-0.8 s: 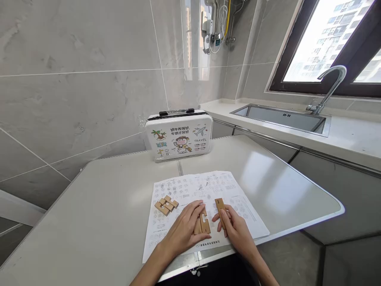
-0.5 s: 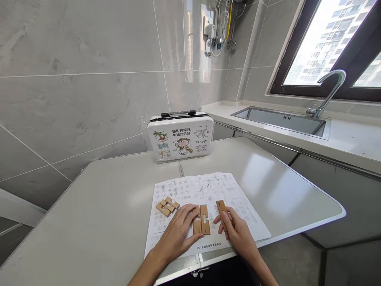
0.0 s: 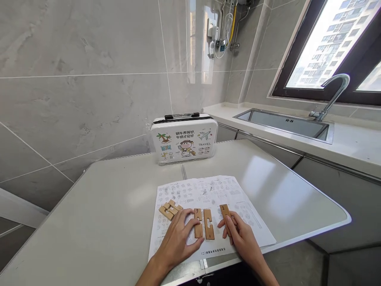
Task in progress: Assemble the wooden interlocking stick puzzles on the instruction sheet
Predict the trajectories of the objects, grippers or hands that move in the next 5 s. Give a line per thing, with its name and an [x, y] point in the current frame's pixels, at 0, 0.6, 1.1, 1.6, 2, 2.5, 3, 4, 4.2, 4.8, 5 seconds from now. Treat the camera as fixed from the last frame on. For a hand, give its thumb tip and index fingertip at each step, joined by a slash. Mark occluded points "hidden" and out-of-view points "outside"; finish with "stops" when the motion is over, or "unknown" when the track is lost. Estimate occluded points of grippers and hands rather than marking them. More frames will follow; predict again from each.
dark wooden slat with closed slot: [227, 218] [227, 217] [227, 217] [221, 200] [218, 200] [216, 203] [211, 197] [202, 203] [202, 203] [201, 201] [201, 199]
dark wooden notched slat: [198, 223] [196, 224] [195, 222] [203, 204] [208, 206] [208, 210] [202, 202] [202, 201] [202, 202] [201, 199] [200, 198]
left hand: [201, 239]/[201, 225] [195, 234]/[198, 229] [192, 228]/[190, 228] [203, 208]/[200, 221] [208, 210]/[203, 221] [207, 212]/[204, 223] [202, 206]/[201, 214] [201, 206]/[202, 213] stops
right hand: [227, 218]/[222, 223] [227, 217]/[222, 222] [226, 217]/[221, 221] [220, 198]/[217, 201] [220, 197]/[213, 203] [220, 205]/[213, 193] [215, 208]/[211, 193] [210, 214]/[204, 205] [210, 214]/[204, 205] [209, 211]/[209, 204] [207, 211]/[210, 208]

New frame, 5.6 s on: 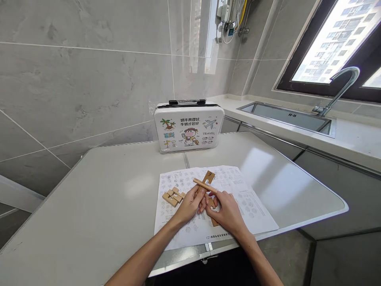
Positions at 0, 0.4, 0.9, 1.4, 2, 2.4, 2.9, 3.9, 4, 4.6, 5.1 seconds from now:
dark wooden slat with closed slot: [205, 186] [203, 184] [200, 181] [203, 184] [202, 183] [203, 186] [203, 187] [208, 198] [209, 198] [211, 199] [213, 198]
dark wooden notched slat: [205, 184] [203, 180] [200, 179] [202, 180] [202, 179] [205, 182] [206, 182] [209, 193] [209, 193] [212, 195] [212, 195]
dark wooden notched slat: [214, 211] [209, 205] [213, 205] [222, 195] [225, 187] [220, 188] [218, 190] [213, 199] [213, 199] [213, 200] [209, 201]
left hand: [206, 189]/[207, 196] [205, 187]/[208, 191] [203, 186]/[206, 191] [205, 187]/[209, 193] [205, 187]/[209, 190] [208, 191]/[212, 194] [209, 192]/[216, 196] [218, 207]/[218, 221] [218, 208]/[219, 221] [219, 210]/[222, 215] [221, 211]/[223, 218]
right hand: [209, 204]/[210, 199] [205, 210]/[209, 206] [206, 204]/[206, 201] [223, 190]/[221, 193] [232, 186]/[231, 192] [227, 189]/[225, 193] [226, 190]/[223, 194] [218, 194]/[218, 202] stops

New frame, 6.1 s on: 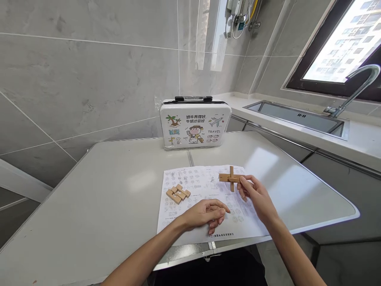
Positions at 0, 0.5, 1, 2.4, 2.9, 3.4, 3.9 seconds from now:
dark wooden slat with closed slot: [232, 179] [243, 171] stops
dark wooden notched slat: [230, 178] [243, 170] stops
dark wooden notched slat: [231, 179] [243, 169] stops
short pale notched wooden block: [174, 197] [174, 197] [174, 197] [176, 196] [212, 207] [211, 205] [211, 197]
short pale notched wooden block: [179, 193] [179, 193] [179, 193] [180, 192] [218, 205] stops
short pale notched wooden block: [183, 191] [183, 191] [183, 191] [184, 188] [223, 205] [224, 205] [226, 206]
left hand: [229, 214]/[231, 216] [226, 215]/[228, 214] [227, 218]/[228, 214] [186, 193]/[182, 184] [225, 219]/[225, 198] [220, 221]/[215, 195] [216, 211]/[212, 186]
right hand: [240, 178]/[240, 184] [247, 170]/[250, 175] [245, 180]/[248, 183] [236, 202]/[234, 207] [235, 202]/[233, 206] [234, 203]/[232, 207] [223, 214]/[226, 211]

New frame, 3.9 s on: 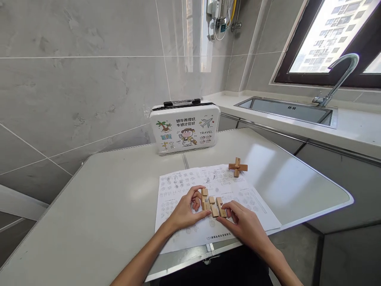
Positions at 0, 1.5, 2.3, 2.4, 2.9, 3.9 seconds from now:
short pale notched wooden block: [205, 200] [205, 198] [209, 208] [210, 208] [211, 208] [230, 186]
short pale notched wooden block: [214, 207] [213, 209] [214, 207] [214, 208] [214, 206] [231, 185]
short pale notched wooden block: [221, 207] [204, 192] [208, 202] [207, 202] [208, 202] [229, 185]
left hand: [211, 213]/[206, 189] [212, 210]/[205, 187] [218, 224]/[211, 196] [218, 225]/[212, 197] [218, 226]/[212, 197] [209, 204]/[206, 191]
right hand: [219, 216]/[223, 213] [213, 216]/[217, 214] [221, 210]/[216, 204] [221, 211]/[215, 205] [221, 209]/[217, 201] [235, 187]/[240, 199]

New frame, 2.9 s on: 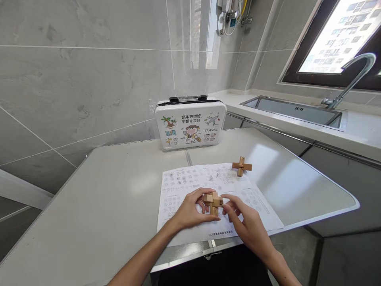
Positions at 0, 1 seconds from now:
short pale notched wooden block: [214, 205] [234, 184]
short pale notched wooden block: [217, 203] [234, 183]
short pale notched wooden block: [211, 199] [233, 183]
left hand: [222, 223]/[216, 194] [212, 201]/[210, 188]
right hand: [225, 206]/[220, 198] [239, 185]/[243, 197]

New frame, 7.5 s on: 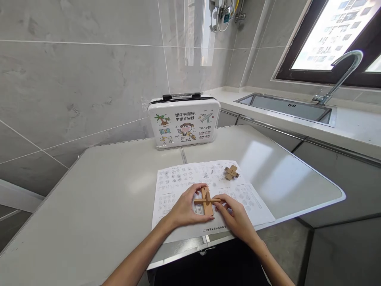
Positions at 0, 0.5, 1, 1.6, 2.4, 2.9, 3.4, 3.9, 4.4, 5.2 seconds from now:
dark wooden slat with closed slot: [208, 202] [208, 202] [206, 200] [211, 206] [211, 204] [213, 201] [215, 194] [219, 191] [216, 193] [216, 194]
dark wooden notched slat: [208, 200] [209, 200] [211, 198] [214, 205] [217, 203] [220, 200] [219, 196] [221, 191] [218, 192] [218, 194]
dark wooden notched slat: [208, 198] [209, 198] [203, 199] [207, 206] [207, 203] [209, 199] [205, 199] [187, 185] [166, 174] [163, 175]
left hand: [214, 221]/[208, 186] [215, 221]/[210, 189] [212, 216]/[209, 185] [218, 224]/[214, 189] [217, 222]/[213, 190] [219, 221]/[219, 199] [217, 216]/[221, 213] [190, 180]/[191, 181] [171, 172]/[167, 182] [172, 173]/[166, 180]
right hand: [216, 202]/[211, 202] [217, 202]/[212, 201] [222, 199]/[218, 197] [219, 200]/[221, 211] [223, 199]/[222, 209] [225, 197]/[224, 206] [228, 194]/[226, 203] [232, 191]/[229, 200] [229, 192]/[227, 202] [229, 193]/[226, 203]

